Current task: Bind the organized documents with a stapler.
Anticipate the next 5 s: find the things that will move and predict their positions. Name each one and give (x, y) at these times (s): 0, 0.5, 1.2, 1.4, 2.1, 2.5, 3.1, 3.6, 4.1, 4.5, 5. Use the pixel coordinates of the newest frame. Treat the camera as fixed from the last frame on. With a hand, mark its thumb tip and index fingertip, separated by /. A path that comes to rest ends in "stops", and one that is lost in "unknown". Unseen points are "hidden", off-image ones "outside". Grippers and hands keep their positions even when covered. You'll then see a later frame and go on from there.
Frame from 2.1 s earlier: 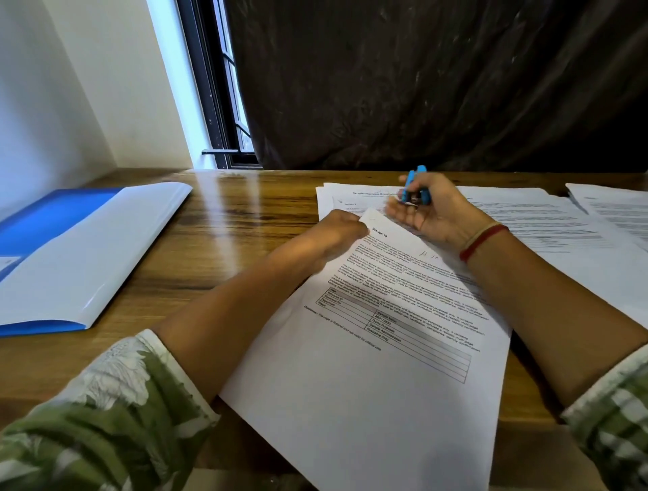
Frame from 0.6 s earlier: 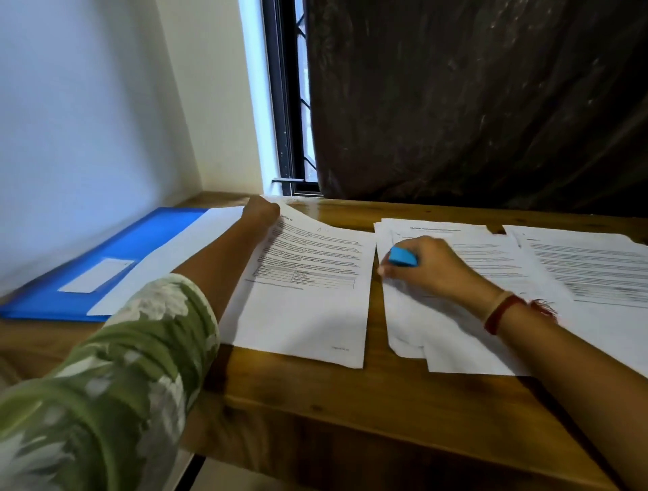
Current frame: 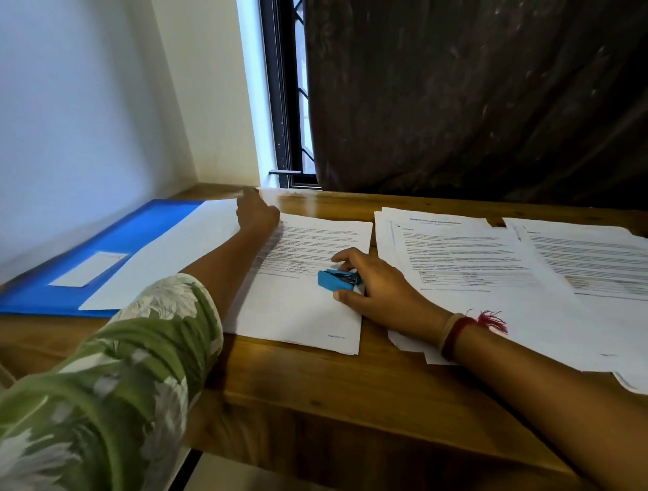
small blue stapler: (337, 280) (328, 273) (314, 262) stops
stapled set of printed pages: (299, 281) (259, 269) stops
stack of printed pages: (451, 283) (451, 283) (519, 284) (522, 281) (478, 251) (490, 268) (493, 268) (503, 267) (493, 263) (496, 263) (502, 265)
left hand: (274, 209)/(260, 197) (399, 215)/(402, 219) (422, 239)/(415, 226) (419, 241)/(420, 230) (391, 230)/(395, 211) (393, 233)/(392, 225) (383, 219)/(384, 218) (376, 224)/(377, 213) (392, 225)/(373, 209) (391, 223)/(397, 214) (402, 222)/(397, 205)
right hand: (330, 290)/(331, 257) (463, 241)/(481, 234) (451, 247)/(469, 242) (445, 235)/(459, 233) (469, 221)/(487, 215) (478, 235)/(477, 220) (483, 230)/(501, 229) (494, 224)/(507, 225) (490, 234)/(480, 225) (500, 236)/(485, 227) (511, 229)/(520, 215)

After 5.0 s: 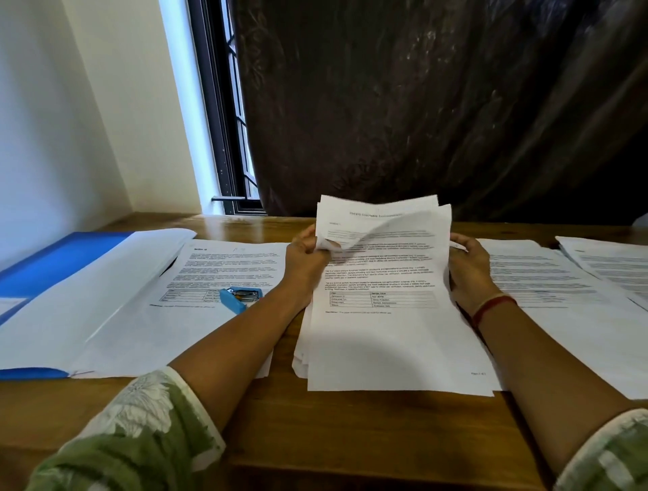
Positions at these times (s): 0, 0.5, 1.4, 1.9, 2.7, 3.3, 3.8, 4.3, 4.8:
stack of printed pages: (385, 299) (384, 291) (382, 294) (383, 296) (383, 301) (383, 296) (385, 296) (378, 306) (383, 346)
printed sheet with title: hidden hidden hidden hidden hidden hidden (432, 204) (443, 88) (398, 272)
left hand: (338, 246)/(333, 229) (343, 250)/(345, 240) (331, 245)/(329, 234) (332, 249)/(328, 240) (333, 258)/(332, 244) (339, 251)/(339, 242) (337, 250)/(335, 243) (330, 251)/(327, 244) (325, 253)/(335, 257)
right hand: (436, 247)/(443, 234) (435, 233)/(428, 227) (432, 227)/(423, 232) (442, 233)/(429, 233) (429, 244)/(423, 241) (448, 239)/(437, 244) (449, 227)/(453, 225) outside/(516, 2) (444, 254)/(438, 250)

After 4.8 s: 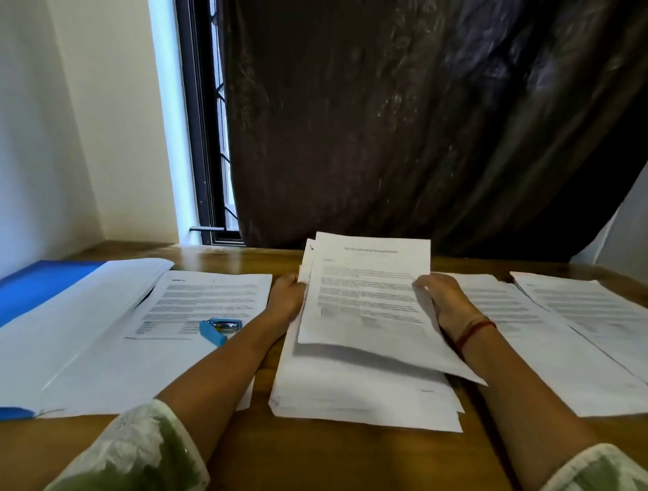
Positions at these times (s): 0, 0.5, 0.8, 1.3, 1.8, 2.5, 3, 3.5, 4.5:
stack of printed pages: (359, 375) (362, 340) (364, 341) (361, 334) (364, 334) (364, 333) (364, 346) (377, 379) (375, 333)
printed sheet with title: (373, 302) (362, 333) (364, 338) (360, 332) (364, 336) (362, 331) (362, 344) (379, 382) hidden
single printed sheet: hidden hidden hidden hidden hidden (425, 198) (434, 159) (374, 272) (377, 333)
left hand: (305, 284)/(313, 287) (316, 286)/(313, 276) (319, 283)/(321, 277) (320, 278)/(315, 272) (324, 282)/(319, 270) (315, 280)/(315, 272) (312, 288)/(316, 287) (311, 280)/(316, 285) (319, 269)/(330, 264)
right hand: (413, 285)/(408, 282) (428, 260)/(414, 274) (409, 274)/(414, 268) (409, 268)/(416, 268) (423, 261)/(420, 258) (468, 157)/(461, 158) (512, 123)/(511, 122) (418, 233)/(414, 235) (432, 256)/(426, 267)

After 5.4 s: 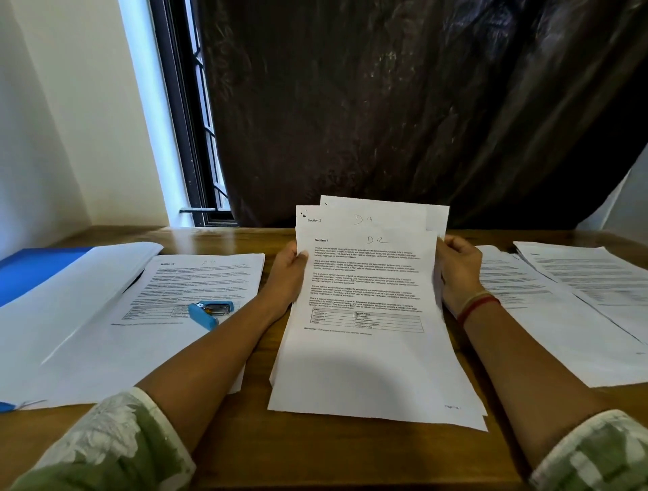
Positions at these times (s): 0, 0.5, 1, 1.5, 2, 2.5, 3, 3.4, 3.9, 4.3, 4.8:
single printed sheet: hidden (376, 205) (423, 186) (397, 107) (374, 290) (363, 304) (365, 315) (362, 314) (364, 320) (361, 316) (358, 317)
single printed sheet: hidden hidden hidden hidden hidden hidden hidden hidden (381, 217) (388, 205) (421, 138)
left hand: (307, 249)/(315, 242) (304, 249)/(311, 246) (300, 254)/(308, 251) (303, 258)/(310, 258) (306, 252)/(313, 257) (313, 262)/(315, 253) (321, 259)/(325, 247) (318, 260)/(318, 247) (324, 261)/(321, 250) (317, 263)/(320, 253) (312, 262)/(302, 248)
right hand: (426, 234)/(428, 241) (422, 265)/(419, 265) (446, 137)/(445, 143) outside (418, 243)/(415, 247) (401, 252)/(399, 257) (418, 253)/(416, 248) (416, 257)/(416, 247) (421, 236)/(417, 242) (414, 249)/(411, 252) (454, 93)/(456, 97)

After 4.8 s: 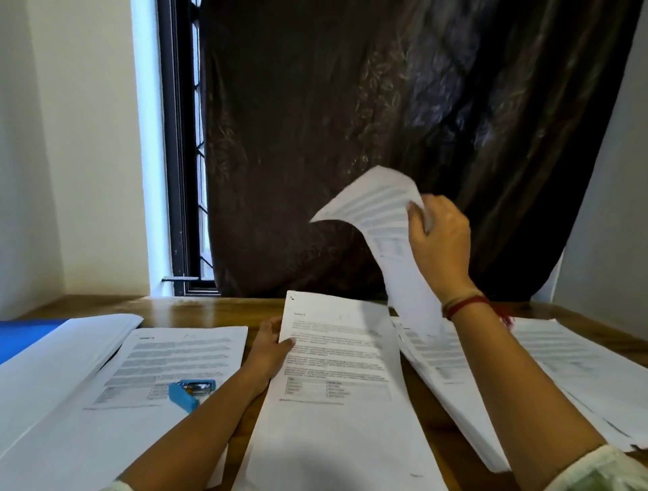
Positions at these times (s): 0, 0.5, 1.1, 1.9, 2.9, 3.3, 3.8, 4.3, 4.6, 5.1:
stack of printed pages: (339, 397) (342, 432) (342, 385) (340, 387) (345, 386) (340, 388) (343, 394) (345, 390) stops
single printed sheet: (339, 393) (341, 428) hidden hidden hidden hidden hidden hidden hidden hidden
single printed sheet: (390, 233) (358, 313) (341, 379) (340, 376) (342, 378) (338, 380) stops
left hand: (294, 336)/(285, 321) (293, 338)/(296, 337) (294, 331)/(297, 325) (295, 330)/(294, 315) (285, 326)/(285, 327) (292, 326)/(297, 324) (292, 321)/(297, 334) (293, 326)/(298, 335) (298, 325)/(301, 330) (290, 322)/(293, 338)
right hand: (413, 202)/(415, 203) (396, 281)/(394, 274) (375, 341)/(366, 331) (390, 323)/(394, 318) (400, 307)/(398, 305) (395, 307)/(381, 320) (380, 329)/(394, 312) (404, 310)/(406, 306) (411, 300)/(408, 300) (399, 308)/(392, 319)

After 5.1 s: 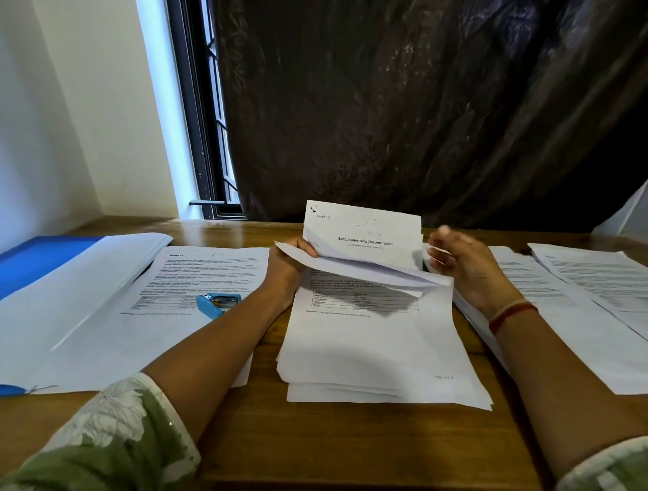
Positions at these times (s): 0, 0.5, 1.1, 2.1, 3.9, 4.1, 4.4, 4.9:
stack of printed pages: (370, 309) (370, 306) (367, 302) (365, 302) hidden (361, 213) (370, 213) (359, 246)
left hand: (316, 243)/(318, 258) (316, 242)/(317, 256) (315, 245)/(314, 239) (309, 251)/(310, 244) unknown
right hand: (438, 231)/(429, 242) (415, 256)/(429, 250) (432, 239)/(412, 241) (424, 234)/(411, 233) unknown

